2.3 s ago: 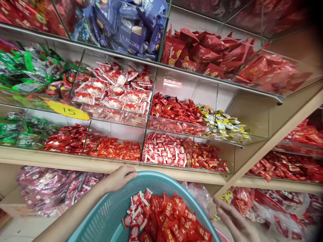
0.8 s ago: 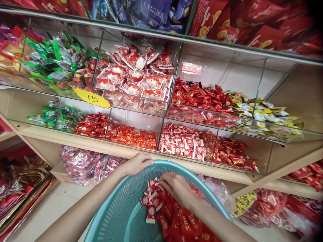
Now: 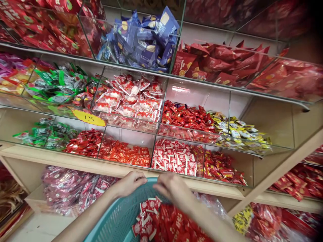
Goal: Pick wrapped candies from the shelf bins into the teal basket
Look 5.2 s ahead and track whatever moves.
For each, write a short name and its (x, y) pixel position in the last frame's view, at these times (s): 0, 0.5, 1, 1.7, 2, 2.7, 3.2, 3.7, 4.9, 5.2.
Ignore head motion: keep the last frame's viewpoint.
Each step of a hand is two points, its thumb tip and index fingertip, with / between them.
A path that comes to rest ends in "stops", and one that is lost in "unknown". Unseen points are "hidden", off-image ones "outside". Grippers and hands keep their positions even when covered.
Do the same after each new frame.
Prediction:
teal plastic basket: (151, 214) (156, 211) (156, 225) (153, 226) (153, 222) (156, 211) (155, 213) (156, 208) (157, 211) (157, 211)
red-and-white wrapped candy: hidden hidden (159, 160) (154, 200) (155, 201) hidden hidden hidden hidden hidden
right hand: (156, 185)/(159, 188) (155, 160)/(160, 165) (161, 159)/(163, 164) (160, 197)/(161, 202) (160, 195)/(164, 203) (166, 143)/(168, 141) (168, 144)/(168, 142) unknown

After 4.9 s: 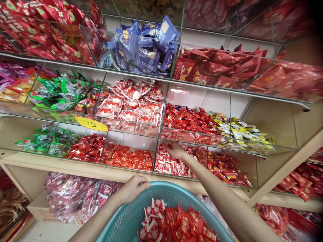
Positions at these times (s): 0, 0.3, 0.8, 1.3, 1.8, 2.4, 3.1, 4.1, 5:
teal plastic basket: (163, 216) (163, 217) (163, 220) (162, 221) (161, 222) (163, 229) (160, 239) (162, 230) (160, 237)
red-and-white wrapped candy: hidden hidden hidden hidden hidden hidden hidden (183, 168) (149, 215)
right hand: (164, 146)/(164, 145) (163, 150)/(164, 150) (163, 159)/(163, 157) (164, 170)/(160, 162) (163, 170)/(161, 163) (167, 161)/(167, 164) (153, 218)/(154, 226) (187, 172)/(181, 170) (153, 210)/(150, 215)

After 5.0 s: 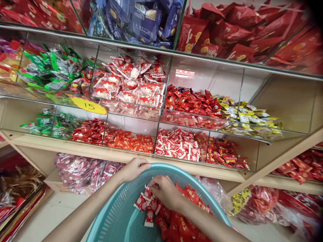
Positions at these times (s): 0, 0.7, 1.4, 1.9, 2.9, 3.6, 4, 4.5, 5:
teal plastic basket: (158, 207) (160, 201) (160, 201) (161, 204) (160, 203) (161, 203) (161, 205) (158, 209) (159, 210)
red-and-white wrapped candy: hidden hidden hidden (192, 149) (153, 182) hidden hidden hidden hidden
red-and-white wrapped candy: hidden hidden hidden hidden hidden hidden (173, 152) (166, 176) (150, 219)
right hand: (152, 186)/(149, 190) (152, 179)/(149, 182) (179, 149)/(177, 148) (192, 148)/(188, 148) (158, 177)/(156, 183) (178, 153)/(178, 153) (175, 152)/(177, 153) (172, 175)/(168, 177) (155, 214)/(150, 219)

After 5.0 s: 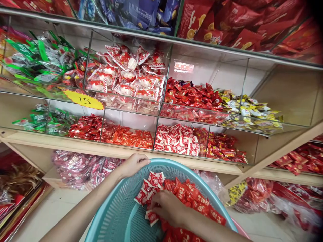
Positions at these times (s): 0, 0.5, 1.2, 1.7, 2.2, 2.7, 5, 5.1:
teal plastic basket: (159, 204) (159, 204) (159, 200) (161, 198) (161, 199) (160, 206) (155, 211) (154, 210)
red-and-white wrapped candy: (150, 213) (153, 207) (157, 206) (157, 206) (157, 206) (157, 206) hidden hidden
left hand: (152, 161)/(149, 168) (152, 161)/(149, 168) (151, 160)/(150, 167) (151, 160)/(150, 167) (151, 160)/(150, 167) (152, 161)/(149, 168) (148, 169)/(141, 177) (148, 169)/(141, 177)
right hand: (155, 208)/(151, 212) (160, 201)/(155, 206) (164, 190)/(162, 192) (175, 140)/(176, 141) (177, 135)/(177, 138) (167, 185)/(164, 190) (251, 211)/(247, 196) (242, 199)/(238, 187)

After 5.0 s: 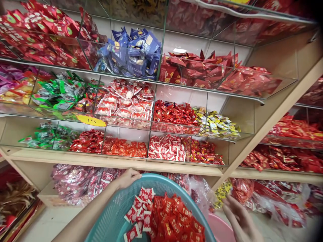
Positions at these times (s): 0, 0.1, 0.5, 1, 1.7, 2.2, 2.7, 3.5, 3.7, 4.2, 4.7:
teal plastic basket: (150, 212) (150, 211) (149, 208) (147, 216) (145, 216) (147, 208) (150, 207) (148, 209) (148, 211) (147, 215) (145, 214)
red-and-white wrapped candy: hidden hidden hidden hidden hidden hidden hidden (167, 148) (171, 146) (150, 189) (145, 205)
right hand: (220, 199)/(219, 190) (213, 191)/(213, 184) (170, 148)/(168, 149) (172, 148)/(171, 151) (143, 199)/(144, 206) (142, 198)/(142, 202) (168, 147)/(167, 147) (169, 148)/(168, 151) (171, 146)/(170, 149) (155, 184)/(153, 189) (149, 200)/(149, 204)

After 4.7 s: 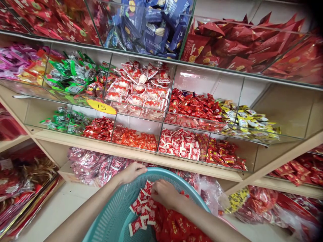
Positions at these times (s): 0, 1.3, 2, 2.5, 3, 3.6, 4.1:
red-and-white wrapped candy: hidden (175, 145) (155, 180) (148, 192) hidden hidden hidden
right hand: (156, 194)/(156, 198) (176, 144)/(178, 146) (162, 174)/(162, 182) (153, 194)/(156, 200) (156, 179)/(158, 183) (181, 150)/(187, 159) (177, 150)/(187, 158)

